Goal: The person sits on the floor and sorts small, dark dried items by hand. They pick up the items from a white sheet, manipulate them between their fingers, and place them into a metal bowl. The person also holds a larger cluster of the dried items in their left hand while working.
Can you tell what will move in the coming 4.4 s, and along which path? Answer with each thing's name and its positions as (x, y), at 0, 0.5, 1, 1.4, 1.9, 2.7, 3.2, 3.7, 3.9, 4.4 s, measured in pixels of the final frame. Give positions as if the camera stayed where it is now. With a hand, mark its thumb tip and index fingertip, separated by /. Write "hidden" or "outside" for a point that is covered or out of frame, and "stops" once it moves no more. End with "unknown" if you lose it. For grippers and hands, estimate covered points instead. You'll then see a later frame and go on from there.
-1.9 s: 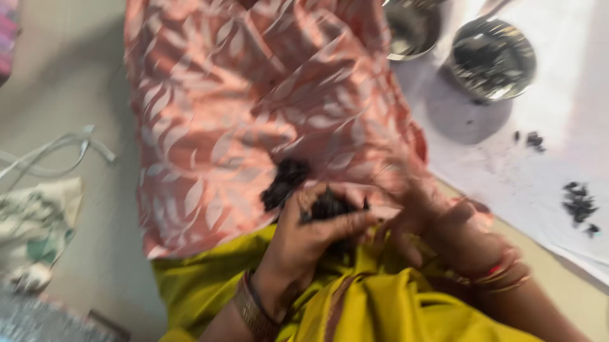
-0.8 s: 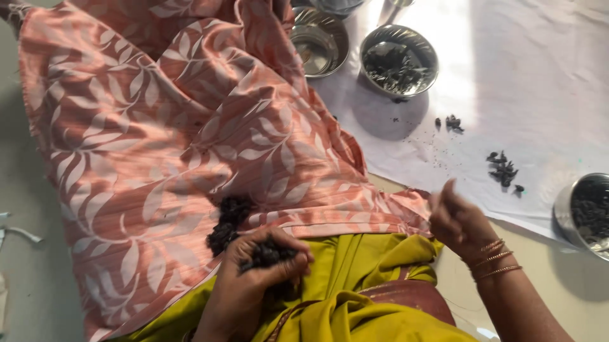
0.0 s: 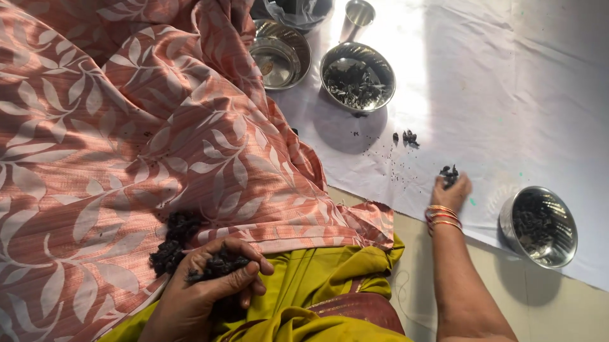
small heap of dark dried buds: (448, 176) (401, 158) stops
single dark dried bud: hidden hidden hidden hidden hidden (432, 170) (383, 163) hidden hidden hidden
left hand: (256, 267)/(259, 267) (254, 259)/(259, 255) (247, 254)/(252, 248) (245, 257)/(248, 249) (244, 254)/(247, 246) (244, 254)/(245, 247) (247, 253)/(244, 248) (260, 261)/(264, 246) (259, 267)/(263, 250) (253, 266)/(254, 258)
right hand: (438, 178)/(463, 171) (438, 175)/(439, 176) (417, 168)/(420, 163) (411, 171)/(417, 166) (419, 168)/(424, 167) (436, 169)/(439, 172) (390, 162)/(389, 159) (281, 246)/(263, 242) (267, 261)/(258, 249) (260, 249)/(261, 239)

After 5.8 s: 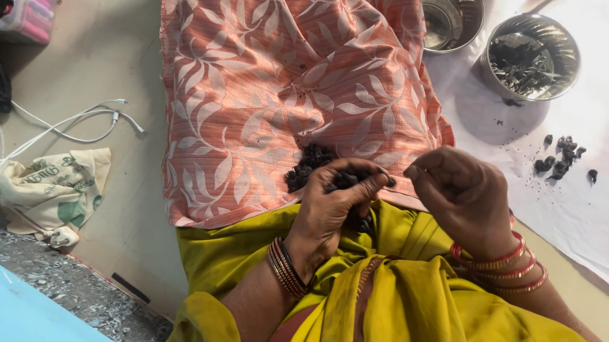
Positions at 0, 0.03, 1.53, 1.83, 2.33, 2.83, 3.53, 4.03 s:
garland of dark dried buds: (343, 181) (343, 180) (361, 190) (358, 193) (348, 191) (346, 196) (341, 187) (349, 193)
single dark dried bud: (391, 181) (389, 180) (395, 200) (396, 191) (382, 185) (388, 192) hidden hidden
left hand: (382, 181)/(379, 174) (380, 178)/(376, 172) (392, 196)/(393, 189) (392, 199)/(400, 189) (381, 197)/(373, 184) (391, 209)/(385, 196) (377, 193)/(372, 182) (388, 206)/(384, 195)
right hand: (414, 179)/(414, 177) (415, 180)/(414, 178) (408, 189)/(406, 194) (407, 187)/(403, 187) (429, 233)/(430, 238) (569, 207)/(460, 133) (482, 156)/(447, 173) (481, 160)/(459, 138)

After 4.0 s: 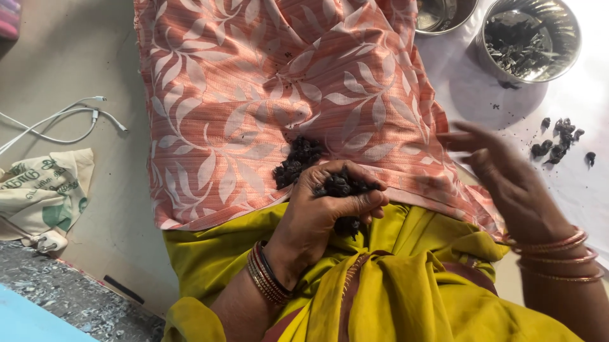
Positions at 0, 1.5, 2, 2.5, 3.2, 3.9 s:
garland of dark dried buds: (338, 186) (326, 180) (325, 185) (335, 184) (340, 182) (359, 190)
left hand: (378, 198)/(374, 187) (359, 183)/(357, 176) (368, 192)/(357, 180) (377, 191)/(368, 181) (375, 188)/(370, 182) (395, 204)/(392, 202)
right hand: (474, 147)/(451, 125) (556, 157)/(563, 165) (420, 218)/(392, 196) (570, 148)/(466, 115) (477, 152)/(473, 164) (595, 154)/(597, 156)

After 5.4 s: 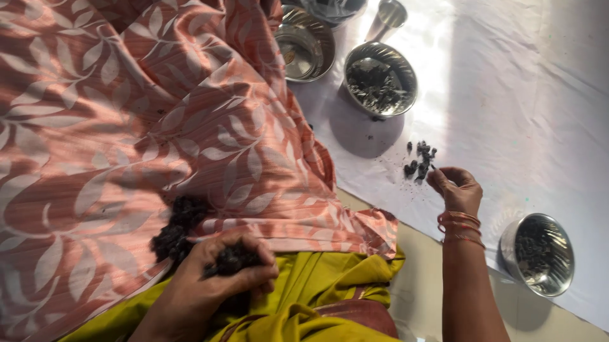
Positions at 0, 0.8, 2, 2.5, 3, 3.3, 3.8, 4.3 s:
garland of dark dried buds: (231, 260) (223, 264) (114, 210) (19, 117) (142, 184) (176, 217) (196, 256) (180, 298)
single dark dried bud: (433, 168) (275, 246) (192, 219) (127, 156) (186, 199) (218, 223) (267, 259) (276, 295)
left hand: (269, 274)/(266, 266) (269, 262)/(270, 243) (180, 222)/(179, 205) (110, 156)/(111, 132) (184, 187)/(187, 180) (225, 223)/(228, 216) (249, 261)/(253, 246) (257, 302)/(256, 276)
right hand: (437, 172)/(440, 170) (291, 240)/(288, 240) (299, 294)/(297, 305) unknown

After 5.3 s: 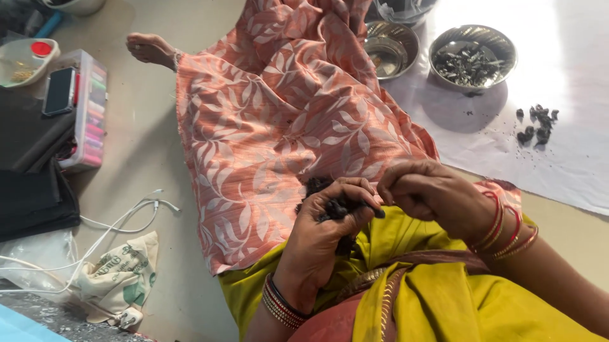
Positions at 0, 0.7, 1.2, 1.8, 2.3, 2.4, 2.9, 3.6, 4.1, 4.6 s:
garland of dark dried buds: (334, 209) (329, 203) (337, 213) (337, 212) (358, 228) (349, 223) (332, 218) (334, 219) (324, 213) (327, 216)
single dark dried bud: (380, 214) (369, 193) (376, 214) (378, 214) (371, 210) (370, 209) (362, 205) hidden hidden hidden
left hand: (373, 210)/(371, 203) (358, 195)/(356, 189) (371, 210)/(370, 205) (371, 212)/(371, 208) (393, 237)/(396, 225) (384, 226)/(384, 211) (365, 217)/(357, 208) (370, 221)/(360, 213) (351, 208)/(350, 201) (358, 215)/(350, 200)
right hand: (396, 187)/(385, 201) (384, 214)/(371, 227) (395, 200)/(386, 208) (394, 210)/(381, 218) (404, 193)/(394, 195) (412, 191)/(400, 196) (424, 229)/(411, 242) (420, 242)/(363, 199) (436, 166)/(398, 192) (466, 164)/(445, 162)

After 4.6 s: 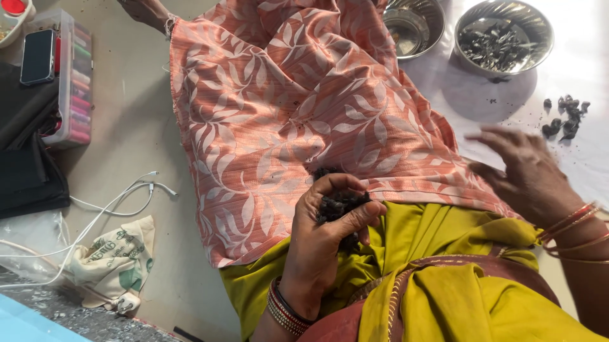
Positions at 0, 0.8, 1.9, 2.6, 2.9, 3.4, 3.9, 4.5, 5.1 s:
garland of dark dried buds: (338, 206) (336, 207) (331, 211) (328, 209) (339, 211) (335, 209) (333, 218) (325, 216) (341, 210)
single dark dried bud: hidden hidden hidden hidden hidden hidden hidden (566, 134) (387, 204)
left hand: (373, 206)/(364, 189) (375, 206)/(364, 197) (370, 210)/(366, 204) (371, 207)/(363, 200) (378, 210)/(377, 199) (361, 206)/(358, 203) (367, 226)/(369, 222) (356, 218)/(359, 213) (379, 209)/(377, 199)
right hand: (495, 148)/(469, 145) (547, 132)/(438, 133) (536, 154)/(535, 167) (451, 188)/(407, 205) (492, 178)/(400, 161) (427, 171)/(414, 184) (545, 165)/(539, 164) (568, 146)/(568, 137) (397, 208)/(389, 208)

